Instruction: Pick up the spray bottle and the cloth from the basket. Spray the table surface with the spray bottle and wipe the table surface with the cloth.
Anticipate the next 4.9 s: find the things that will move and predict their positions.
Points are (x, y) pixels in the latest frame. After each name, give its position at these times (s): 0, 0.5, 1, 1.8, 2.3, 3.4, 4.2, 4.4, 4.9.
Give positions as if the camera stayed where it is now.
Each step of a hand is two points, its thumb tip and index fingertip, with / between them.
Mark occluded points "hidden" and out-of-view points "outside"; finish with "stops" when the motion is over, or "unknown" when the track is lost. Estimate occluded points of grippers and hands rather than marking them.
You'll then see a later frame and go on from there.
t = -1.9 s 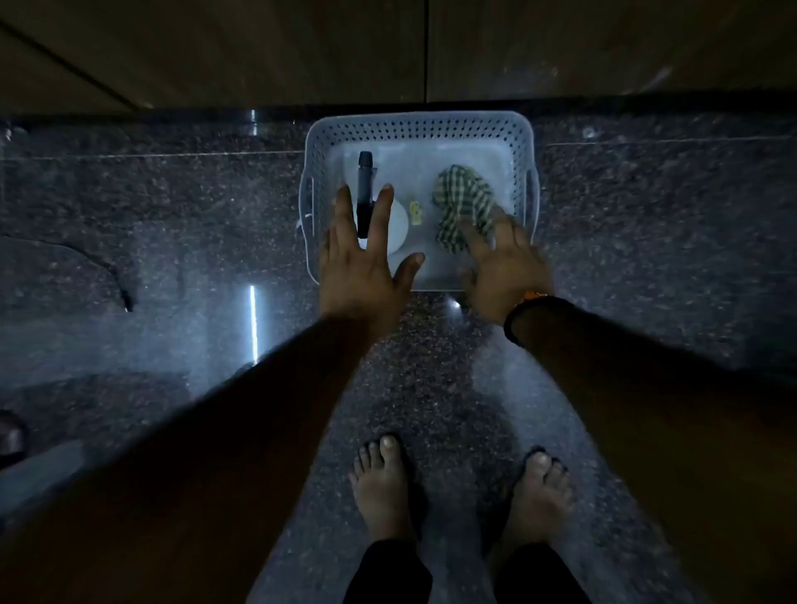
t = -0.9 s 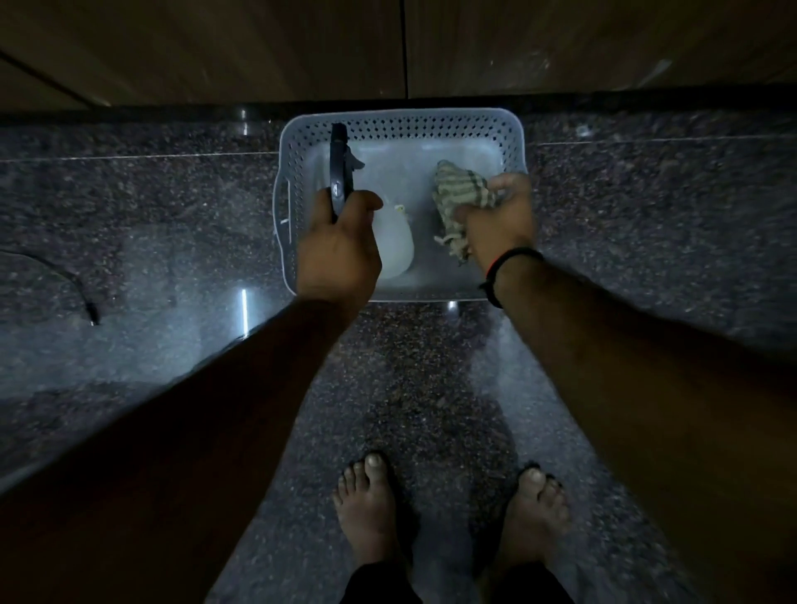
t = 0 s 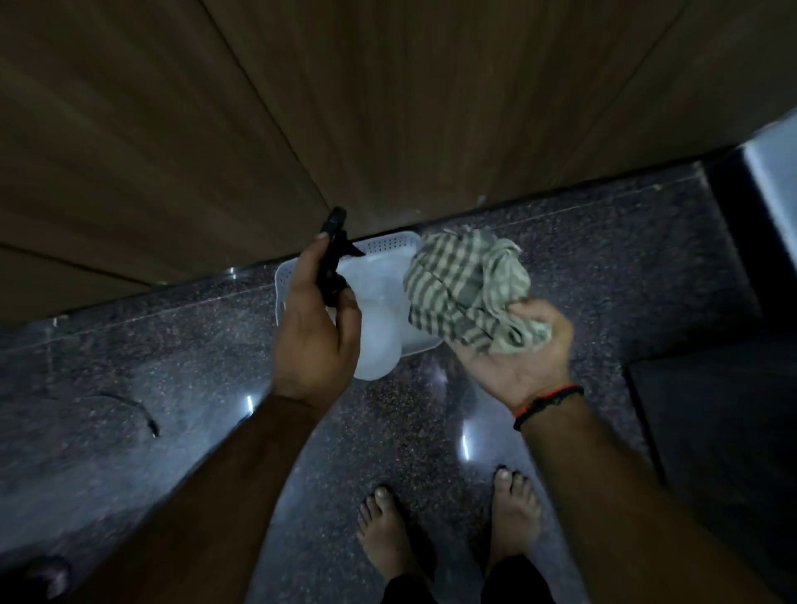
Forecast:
white spray bottle with black trigger: (359, 314) (576, 270) outside hidden outside outside outside outside outside
green checkered cloth: (471, 290) (723, 296) outside outside outside outside outside outside outside
left hand: (344, 289)/(321, 235) (565, 201)/(571, 78) outside unknown
right hand: (488, 302)/(457, 274) outside/(687, 238) outside outside outside outside outside outside outside

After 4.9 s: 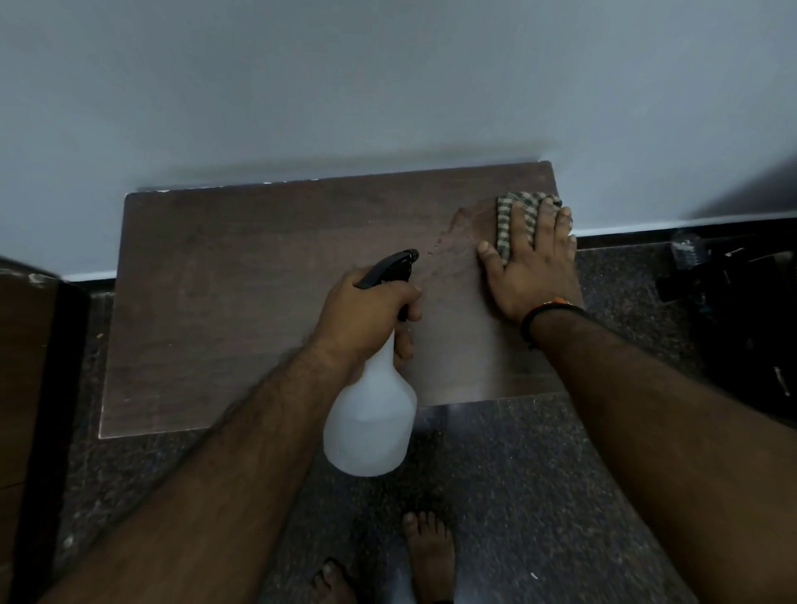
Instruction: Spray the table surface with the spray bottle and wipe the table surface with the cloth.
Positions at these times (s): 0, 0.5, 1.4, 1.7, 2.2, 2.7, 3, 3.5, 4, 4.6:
white spray bottle with black trigger: (375, 380) (369, 390) (374, 372) (368, 365) (296, 372) (165, 400) (104, 413) (77, 424) (125, 433) (293, 415)
green checkered cloth: (526, 223) (525, 225) (523, 200) (519, 193) (384, 196) (230, 205) (143, 209) (109, 231) (155, 262) (390, 238)
left hand: (410, 290)/(413, 296) (407, 294)/(408, 299) (403, 277)/(405, 287) (393, 272)/(393, 279) (308, 274)/(313, 273) (160, 303)/(177, 312) (85, 316)/(107, 321) (56, 327)/(79, 334) (116, 325)/(132, 339) (310, 308)/(310, 321)
right hand: (487, 242)/(523, 204) (485, 243)/(524, 205) (479, 219)/(520, 181) (471, 210)/(515, 173) (342, 220)/(378, 176) (187, 239)/(223, 186) (109, 252)/(134, 193) (87, 274)/(103, 222) (171, 318)/(144, 257) (362, 270)/(377, 224)

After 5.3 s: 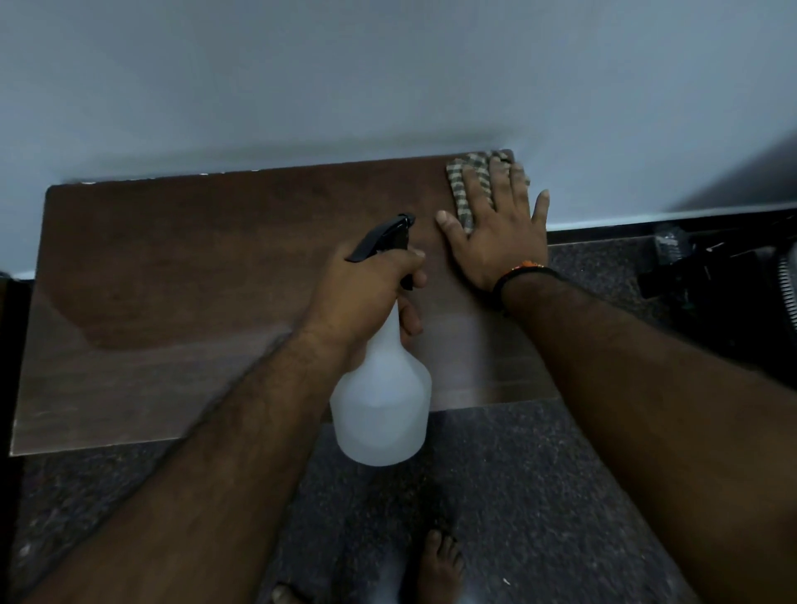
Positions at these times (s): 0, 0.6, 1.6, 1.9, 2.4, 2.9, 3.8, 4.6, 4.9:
white spray bottle with black trigger: (384, 359) (390, 369) (287, 541) (236, 562) (180, 581) (180, 586) (168, 587) (80, 602) (49, 600)
green checkered cloth: (482, 186) (488, 169) (509, 334) (507, 336) (505, 336) (505, 335) (457, 340) (301, 350) (243, 353)
left hand: (419, 255)/(418, 265) (425, 268)/(427, 276) (338, 431)/(341, 438) (291, 449)/(295, 468) (235, 463)/(243, 473) (232, 471)/(243, 470) (223, 465)/(230, 473) (125, 477)/(138, 476) (82, 478)/(96, 477)
right hand: (446, 212)/(472, 169) (454, 195)/(481, 155) (462, 364)/(506, 311) (459, 361)/(505, 309) (455, 360)/(505, 308) (454, 359)/(505, 308) (404, 367)/(454, 311) (241, 388)/(301, 323) (181, 396)/(244, 327)

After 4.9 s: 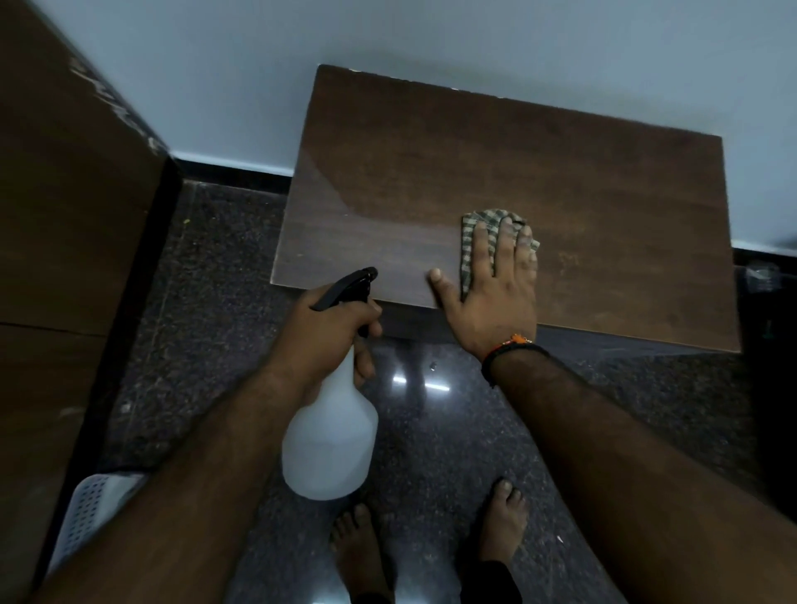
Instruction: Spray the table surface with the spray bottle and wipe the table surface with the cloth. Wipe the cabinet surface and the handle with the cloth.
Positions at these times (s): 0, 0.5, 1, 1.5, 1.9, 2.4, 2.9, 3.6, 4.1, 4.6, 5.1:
white spray bottle with black trigger: (336, 397) (282, 389) (267, 370) (258, 363) (255, 377) (305, 412) (431, 401) (636, 412) (611, 420) (469, 477) (432, 450)
green checkered cloth: (496, 244) (378, 227) (311, 215) (317, 143) (295, 199) (301, 257) (458, 274) (701, 294) (723, 310) (574, 306) (536, 309)
left hand: (375, 306)/(378, 310) (309, 298)/(313, 299) (286, 280)/(292, 282) (279, 278)/(285, 282) (272, 290)/(279, 292) (324, 321)/(329, 321) (456, 317)/(460, 320) (673, 342)/(677, 348) (651, 350)/(647, 354) (506, 402)/(512, 406) (458, 391)/(460, 391)
right hand: (437, 267)/(485, 226) (324, 261)/(367, 213) (294, 253)/(296, 206) (295, 172)/(305, 131) (274, 239)/(278, 195) (316, 297)/(293, 271) (462, 316)/(444, 283) (682, 324)/(688, 286) (689, 322)/(707, 299) (547, 324)/(560, 291) (511, 330)/(523, 301)

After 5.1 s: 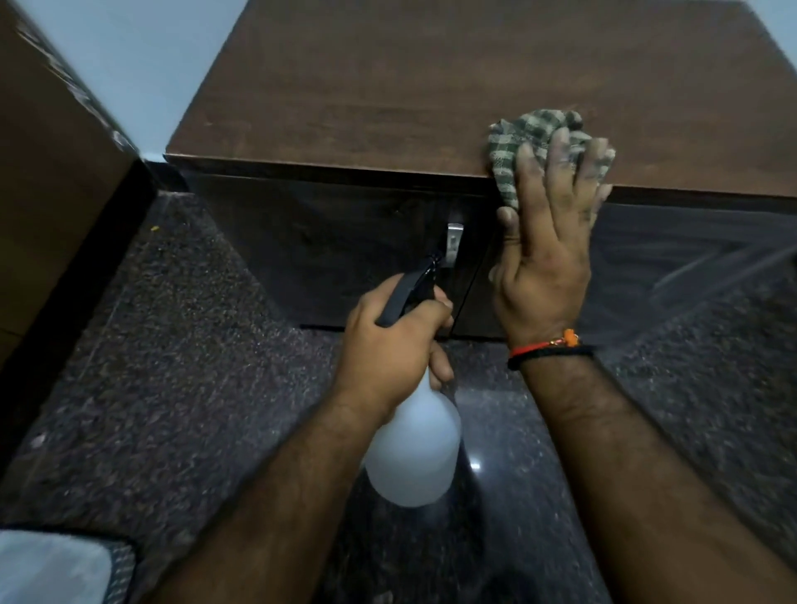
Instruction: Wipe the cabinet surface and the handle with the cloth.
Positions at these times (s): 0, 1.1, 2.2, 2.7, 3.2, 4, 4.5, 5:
white spray bottle with black trigger: (413, 408) (400, 424) (385, 425) (361, 418) (277, 424) (391, 410) (431, 403) (424, 403)
green checkered cloth: (545, 152) (444, 207) (411, 230) (320, 209) (215, 185) (394, 200) (480, 211) (475, 264)
left hand: (446, 302)/(450, 306) (424, 331)/(428, 334) (403, 340)/(408, 344) (371, 334)/(378, 334) (273, 340)/(279, 338) (405, 322)/(409, 324) (450, 320)/(455, 320) (444, 325)/(446, 326)
right hand: (514, 198)/(526, 152) (426, 256)/(425, 216) (386, 283)/(404, 229) unknown

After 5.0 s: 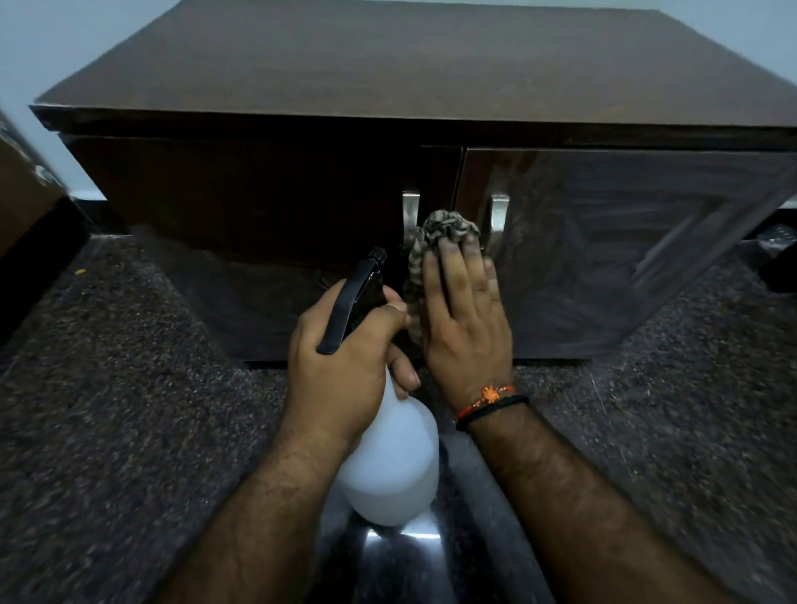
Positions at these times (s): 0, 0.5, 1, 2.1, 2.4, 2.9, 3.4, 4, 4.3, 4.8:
white spray bottle with black trigger: (387, 411) (423, 415) (440, 414) (439, 421) (463, 410) (460, 420) (457, 410) (417, 401) (406, 404) (403, 410)
green checkered cloth: (440, 255) (471, 299) (508, 278) (486, 240) (491, 238) (498, 258) (497, 274) (475, 228) (465, 248) (461, 264)
left hand: (405, 304)/(408, 306) (441, 316)/(448, 320) (459, 317)/(464, 320) (459, 316)/(465, 318) (487, 306)/(489, 310) (486, 321)/(487, 324) (478, 312)/(479, 315) (427, 294)/(436, 299) (416, 297)/(424, 300) (417, 301)/(422, 306)
right hand: (426, 293)/(439, 246) (471, 307)/(481, 272) (529, 287)/(535, 241) (489, 276)/(478, 244) (491, 272)/(489, 247) (514, 287)/(504, 256) (508, 257)/(513, 222) (471, 220)/(484, 197) (460, 258)/(467, 250) (461, 250)/(470, 235)

